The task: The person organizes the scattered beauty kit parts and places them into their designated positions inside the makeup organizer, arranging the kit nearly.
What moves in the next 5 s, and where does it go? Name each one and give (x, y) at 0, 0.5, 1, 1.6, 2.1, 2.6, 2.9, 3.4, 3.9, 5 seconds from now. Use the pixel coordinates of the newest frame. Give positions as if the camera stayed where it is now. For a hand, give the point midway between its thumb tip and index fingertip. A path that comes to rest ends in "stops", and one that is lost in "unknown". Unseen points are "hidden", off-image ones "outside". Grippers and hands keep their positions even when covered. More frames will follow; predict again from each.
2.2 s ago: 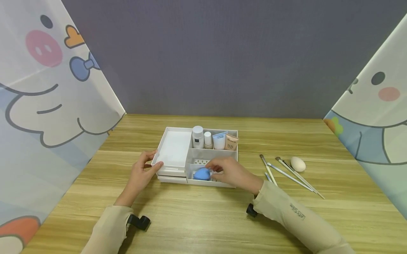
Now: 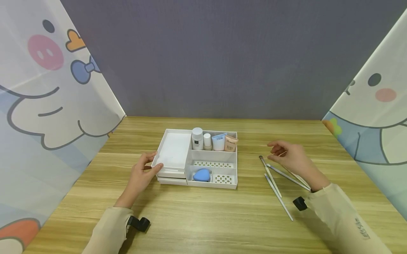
cream makeup sponge: (297, 165) (297, 165) (297, 165) (298, 165) (300, 165) (301, 165) (300, 165) (298, 162) (290, 157) (266, 160)
right hand: (271, 153) (285, 152) (296, 154) (298, 163) (301, 167) (303, 168) (303, 167) (301, 163) (293, 159) (269, 163)

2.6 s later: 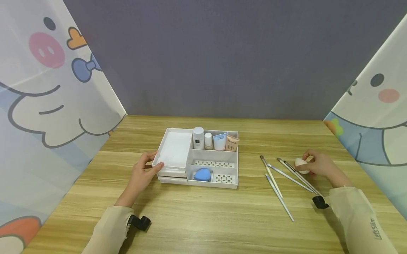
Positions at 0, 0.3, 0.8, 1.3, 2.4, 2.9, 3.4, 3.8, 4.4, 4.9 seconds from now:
cream makeup sponge: (302, 166) (302, 166) (299, 162) (291, 157) (267, 160) (258, 163) (251, 165) (246, 168) (237, 170) (230, 171)
right hand: (304, 168) (304, 168) (302, 164) (294, 159) (270, 163) (261, 167) (253, 169) (247, 172) (237, 175) (231, 177)

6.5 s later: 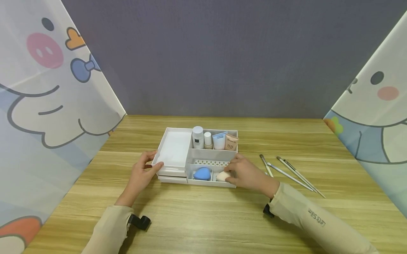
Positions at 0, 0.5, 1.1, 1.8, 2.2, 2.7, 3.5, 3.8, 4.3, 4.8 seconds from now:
pale blue-white makeup brush: (279, 196) (279, 196) (279, 196) (279, 196) (279, 196) (279, 196) (281, 196) (281, 195) (275, 187) (266, 176)
right hand: (225, 180) (227, 174) (242, 167) (260, 169) (267, 177) (273, 189) (275, 193) (275, 192) (268, 182) (264, 169)

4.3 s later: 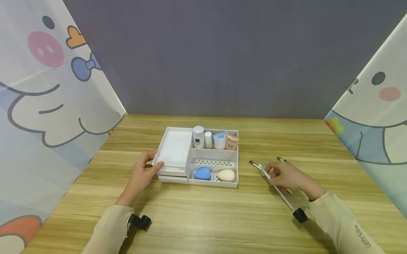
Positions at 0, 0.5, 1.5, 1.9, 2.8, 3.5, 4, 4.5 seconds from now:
pale blue-white makeup brush: (276, 187) (266, 176) (247, 162) (236, 160) (213, 153) (191, 138) (176, 136) (168, 141)
right hand: (269, 182) (265, 169) (247, 156) (236, 153) (210, 144) (190, 131) (176, 129) (166, 135)

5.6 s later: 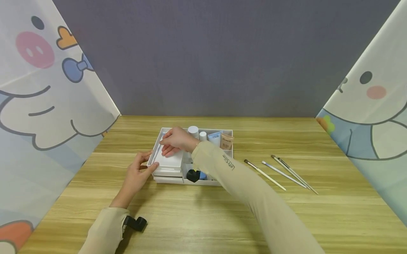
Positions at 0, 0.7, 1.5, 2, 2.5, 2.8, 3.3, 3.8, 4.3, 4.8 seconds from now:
right hand: (156, 143) (158, 138) (172, 141) (189, 147) (206, 153) (215, 155) (231, 157) (248, 160) (259, 166) (263, 174)

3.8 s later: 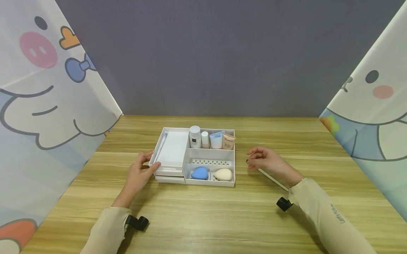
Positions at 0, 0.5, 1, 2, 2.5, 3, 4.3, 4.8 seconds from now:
cream makeup brush with brown bristles: (268, 176) (268, 176) (267, 175) (269, 175) (266, 169) (260, 163) (239, 146) (226, 144)
right hand: (250, 160) (261, 167) (265, 174) (266, 177) (264, 169) (261, 160) (242, 143) (229, 141)

